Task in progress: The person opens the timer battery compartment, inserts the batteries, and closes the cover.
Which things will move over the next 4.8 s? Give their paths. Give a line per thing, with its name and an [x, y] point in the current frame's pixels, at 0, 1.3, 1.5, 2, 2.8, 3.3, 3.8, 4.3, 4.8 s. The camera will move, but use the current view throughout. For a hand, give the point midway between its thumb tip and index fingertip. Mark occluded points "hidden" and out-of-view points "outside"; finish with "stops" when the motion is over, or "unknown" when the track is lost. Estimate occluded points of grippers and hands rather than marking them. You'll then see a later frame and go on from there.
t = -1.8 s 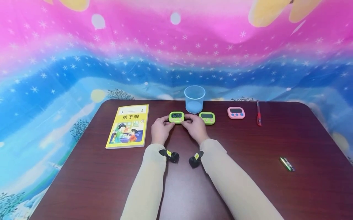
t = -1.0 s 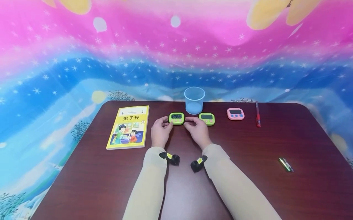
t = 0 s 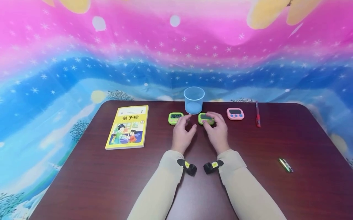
green digital timer: [206, 119] [206, 120] [206, 122] [207, 131] [213, 150] [214, 151] [215, 158] stops
left hand: [195, 120] [202, 119] [203, 121] [204, 131] [209, 152] [211, 153] [216, 160] stops
right hand: [207, 117] [213, 121] [213, 123] [216, 133] [224, 154] [226, 154] [223, 159] stops

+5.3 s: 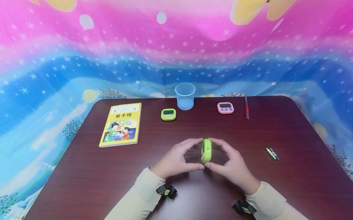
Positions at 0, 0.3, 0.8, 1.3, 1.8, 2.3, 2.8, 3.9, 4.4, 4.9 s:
green digital timer: [206, 151] [205, 151] [203, 151] [202, 148] [203, 147] [203, 143] [205, 145] [213, 158] [211, 157] [207, 150]
green battery cover: hidden hidden hidden [203, 155] [203, 154] [206, 150] [211, 149] [211, 150] [210, 149] [208, 142]
left hand: [206, 152] [207, 152] [207, 151] [203, 148] [201, 148] [201, 147] [204, 151] [212, 160] [211, 158] [209, 151]
right hand: [207, 153] [205, 154] [205, 154] [209, 150] [212, 148] [212, 147] [213, 144] [215, 149] [216, 147] [217, 145]

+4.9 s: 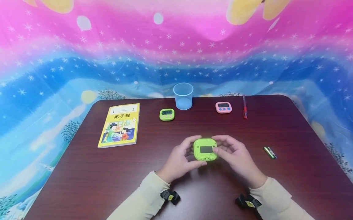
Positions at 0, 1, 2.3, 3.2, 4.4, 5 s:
green digital timer: [205, 150] [204, 158] [201, 159] [202, 157] stops
green battery cover: [206, 142] [204, 151] [202, 150] [212, 142] [221, 145] [221, 145]
left hand: [206, 151] [206, 152] [203, 152] [203, 159] stops
right hand: [215, 145] [205, 153] [206, 151] [219, 144] [227, 146] [239, 145]

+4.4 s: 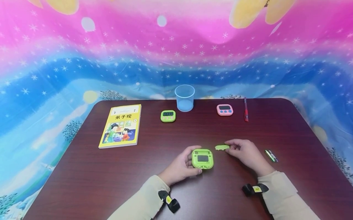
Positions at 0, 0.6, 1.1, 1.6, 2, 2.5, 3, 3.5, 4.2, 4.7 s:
black battery: [273, 156] hidden hidden hidden hidden [275, 152] [274, 147] [254, 148] [231, 148] [221, 150]
right hand: [228, 148] [241, 147] [266, 152] [271, 153] [274, 153] [276, 153] [275, 148] [261, 149] [238, 151] [226, 152]

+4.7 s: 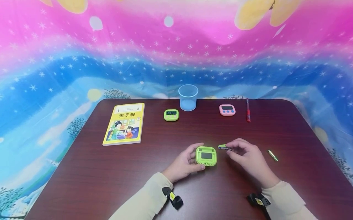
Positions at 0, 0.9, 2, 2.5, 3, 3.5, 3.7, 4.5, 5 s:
black battery: [224, 149] [212, 148] [206, 148] stops
right hand: [229, 151] [211, 151] [214, 148] [213, 151] [213, 153] [215, 148] [219, 145] [226, 148] [227, 149]

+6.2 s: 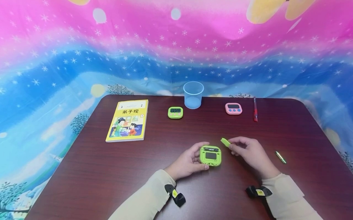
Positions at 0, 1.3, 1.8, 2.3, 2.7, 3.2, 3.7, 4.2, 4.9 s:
green digital timer: [211, 156] [209, 156] [210, 157] [208, 156] [206, 154] [205, 154] [207, 152] [206, 154] [205, 150]
green battery cover: [226, 142] [213, 148] [211, 150] [206, 149] [206, 148] [206, 148] [207, 146] [207, 153] hidden
left hand: [211, 156] [211, 156] [211, 156] [209, 149] [207, 147] [206, 148] [206, 147] [204, 153] [204, 150]
right hand: [231, 145] [219, 150] [216, 151] [212, 149] [212, 147] [210, 148] [211, 147] [209, 154] [211, 151]

